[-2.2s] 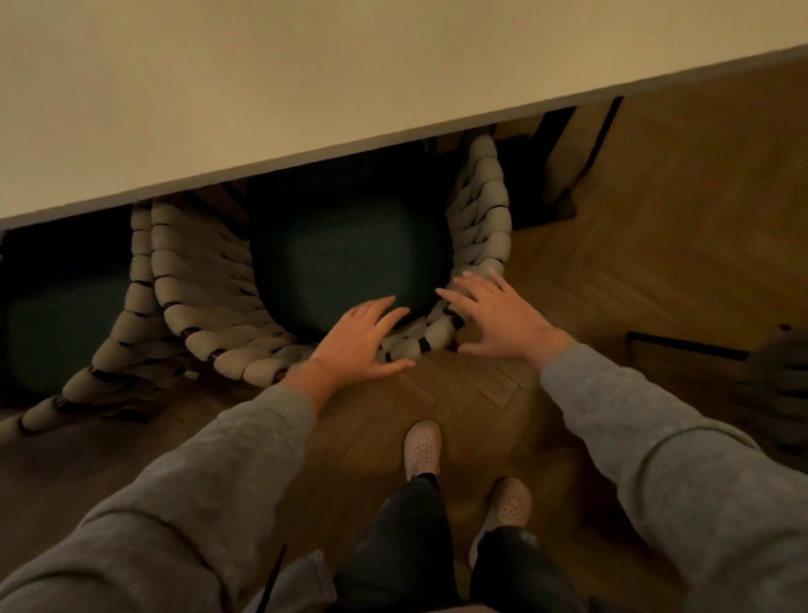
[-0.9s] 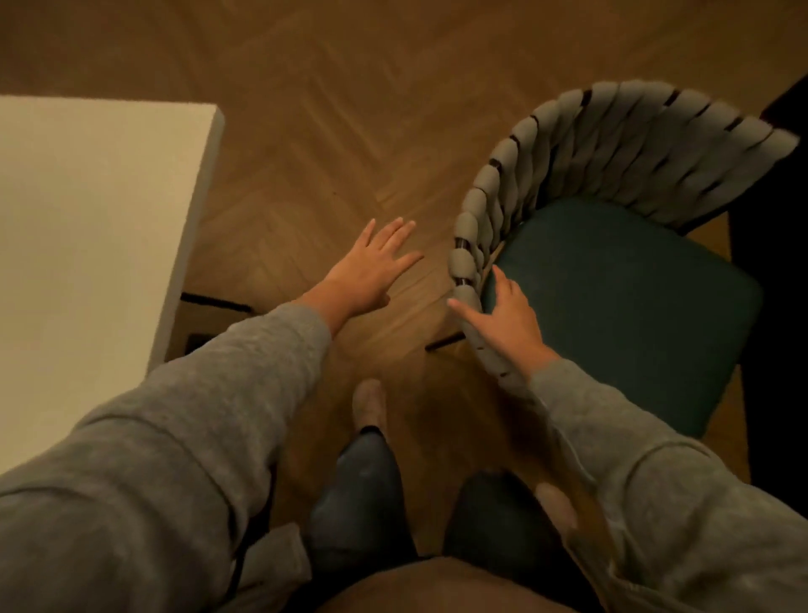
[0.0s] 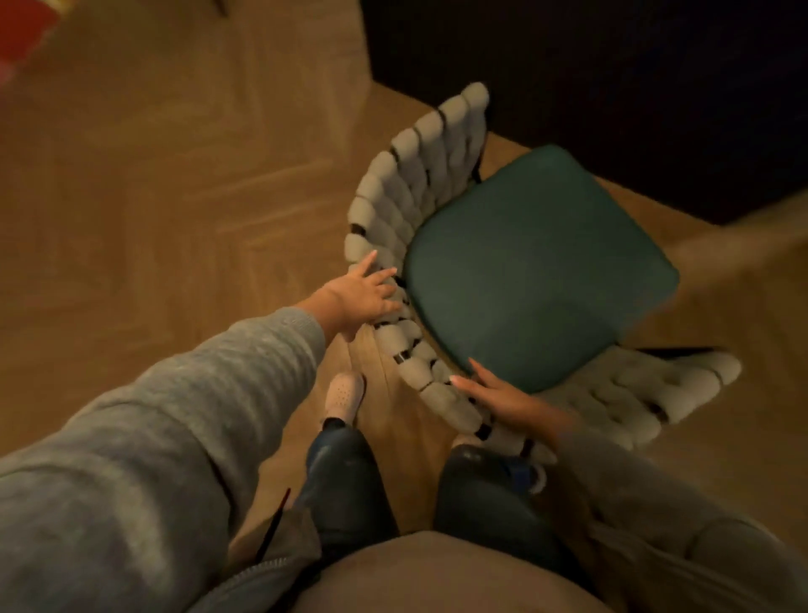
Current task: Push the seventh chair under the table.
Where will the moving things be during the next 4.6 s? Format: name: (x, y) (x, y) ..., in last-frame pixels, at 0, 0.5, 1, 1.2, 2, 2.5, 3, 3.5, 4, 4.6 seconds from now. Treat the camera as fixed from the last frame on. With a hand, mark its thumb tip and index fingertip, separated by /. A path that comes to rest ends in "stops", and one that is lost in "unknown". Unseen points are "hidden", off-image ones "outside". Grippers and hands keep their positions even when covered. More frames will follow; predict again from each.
woven chair with teal seat: (518, 284) (510, 292) (501, 278) (473, 274) (312, 262) (329, 274) (407, 374) (475, 479) (516, 533) outside
left hand: (350, 330)/(399, 294) (363, 291)/(396, 293) (357, 304)/(392, 311) (330, 272)/(364, 290) (223, 163)/(239, 199) (284, 149)/(287, 184) (411, 231)/(398, 263) (540, 340)/(514, 366) (610, 407)/(578, 424) (669, 521)/(622, 527)
right hand: (445, 379)/(464, 357) (440, 413)/(453, 382) (438, 413)/(454, 390) (384, 397)/(400, 378) (165, 274)/(193, 276) (193, 232)/(223, 243) (299, 287)/(318, 300) (402, 349)/(413, 365) (453, 394)/(467, 416) (493, 446)/(505, 470)

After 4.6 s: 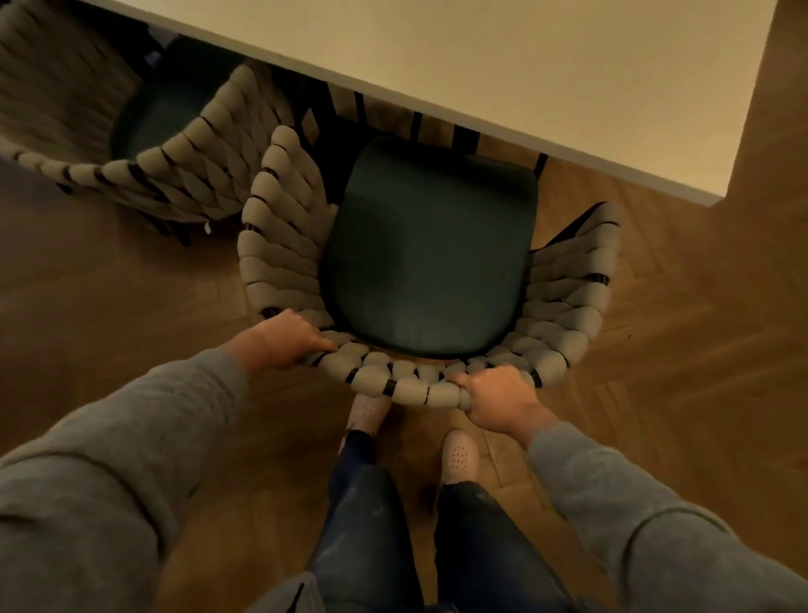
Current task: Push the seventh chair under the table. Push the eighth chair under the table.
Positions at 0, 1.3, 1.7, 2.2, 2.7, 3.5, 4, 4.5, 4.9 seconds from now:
woven chair with teal seat: (427, 265) (384, 200) (380, 195) (415, 149) stops
left hand: (311, 350)/(345, 339) (265, 240)/(295, 237) (319, 269)/(328, 251) (644, 201)/(634, 185) outside/(798, 52) outside outside outside outside
right hand: (461, 400)/(445, 377) (388, 290)/(379, 276) (376, 303)/(386, 266) (695, 205)/(696, 178) outside outside outside outside outside

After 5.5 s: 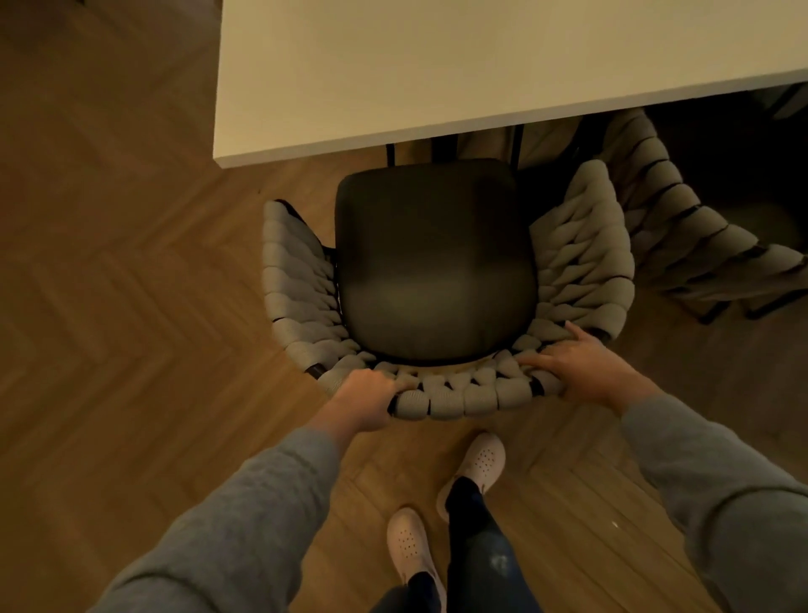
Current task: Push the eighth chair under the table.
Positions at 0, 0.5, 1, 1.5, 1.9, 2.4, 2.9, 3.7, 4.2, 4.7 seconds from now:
woven chair with dark grey seat: (438, 278) (424, 261) (419, 247) (395, 246) stops
woven chair with dark grey seat: (726, 202) (726, 202) (726, 202) (726, 202) (726, 202) (726, 202) (784, 183) (807, 213) (792, 187) (778, 179)
left hand: (396, 400)/(420, 375) (375, 372)/(396, 353) (377, 337)/(398, 320) (457, 339)/(446, 293) (675, 269)/(671, 224) outside/(779, 240) (790, 273)/(785, 257) outside/(802, 310) (788, 281)/(781, 270) (801, 286)/(771, 259)
right hand: (547, 384)/(516, 359) (520, 346)/(499, 336) (514, 309)/(495, 301) (516, 317)/(512, 264) (761, 284)/(781, 227) outside outside outside outside outside

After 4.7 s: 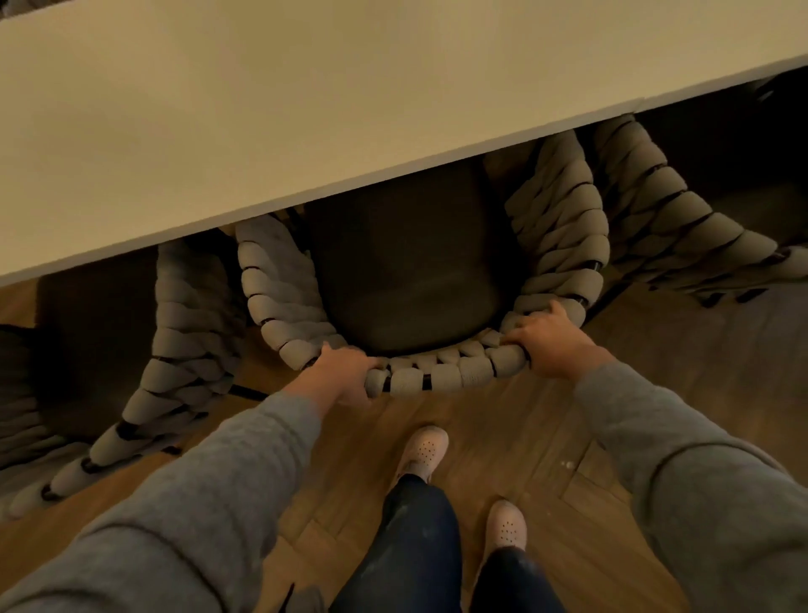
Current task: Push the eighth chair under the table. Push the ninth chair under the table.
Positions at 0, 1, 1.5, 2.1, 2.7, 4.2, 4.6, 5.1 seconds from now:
left hand: (380, 403)/(383, 364) outside outside outside outside outside outside outside
right hand: (517, 357)/(498, 343) outside outside outside outside outside outside outside

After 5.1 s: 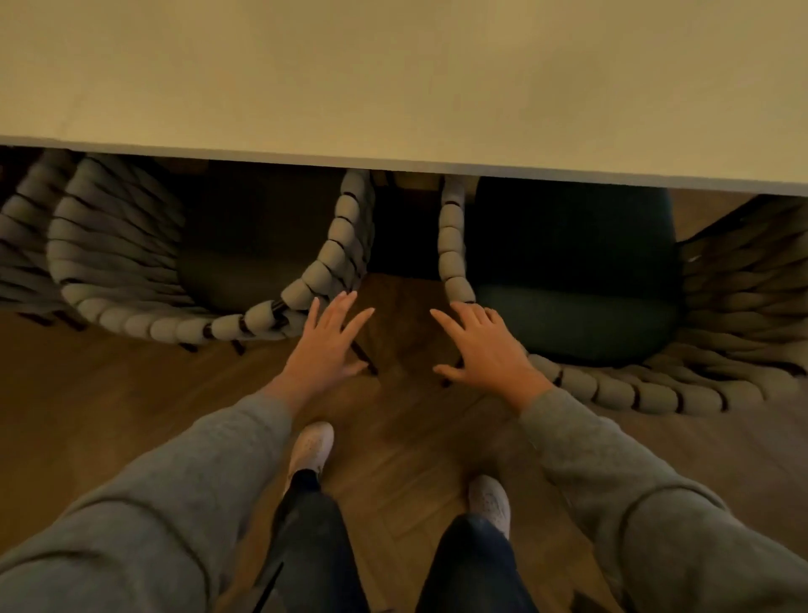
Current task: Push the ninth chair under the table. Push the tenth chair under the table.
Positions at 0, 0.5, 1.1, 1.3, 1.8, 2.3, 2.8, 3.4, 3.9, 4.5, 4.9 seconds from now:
woven chair with dark grey seat: (234, 246) (259, 253) (273, 266) (278, 258) (282, 256) (284, 254) (286, 257) (268, 254) stops
left hand: (364, 366)/(368, 306) (146, 336)/(169, 301) (146, 361)/(175, 342) (156, 349)/(183, 333) (162, 336)/(190, 317) (164, 331)/(194, 312) (167, 332)/(193, 316) (219, 327)/(230, 303) (481, 356)/(488, 311) (780, 299)/(748, 242) outside
right hand: (432, 365)/(431, 304) (244, 341)/(236, 304) (246, 359)/(240, 338) (251, 348)/(248, 327) (258, 340)/(255, 313) (261, 331)/(257, 309) (268, 334)/(261, 310) (259, 323)/(264, 278) (570, 380)/(583, 337) outside outside

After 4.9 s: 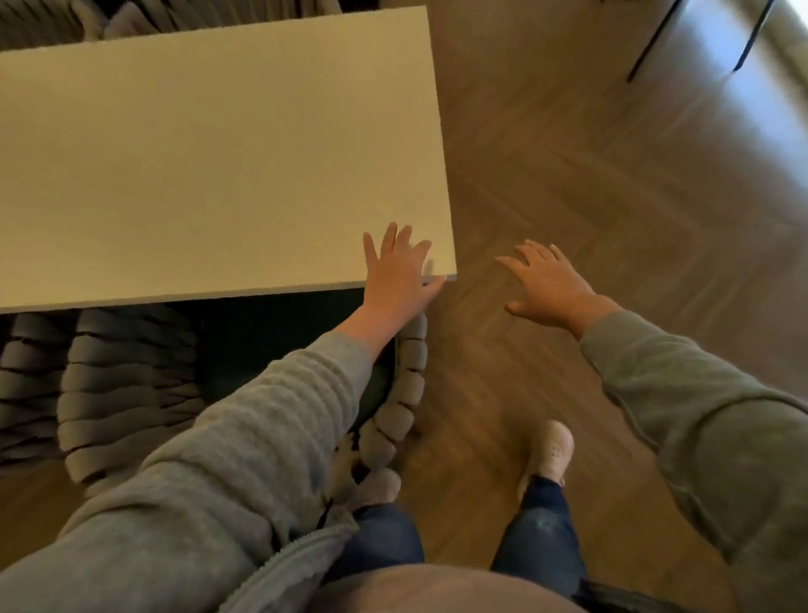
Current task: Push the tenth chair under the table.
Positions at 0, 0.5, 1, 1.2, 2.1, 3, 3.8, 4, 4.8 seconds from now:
woven chair with grey-brown seat: (227, 13) (227, 13) (227, 13) (227, 13) (227, 13) (236, 41) (260, 13) (266, 7) (283, 29)
left hand: (445, 275)/(429, 239) (514, 170)/(470, 145) (461, 40)/(412, 29) (426, 8)/(380, 1) outside outside/(269, 5) outside outside outside
right hand: (504, 304)/(500, 250) (574, 173)/(545, 128) (492, 35)/outside outside outside outside/(199, 19) outside outside outside/(253, 3)

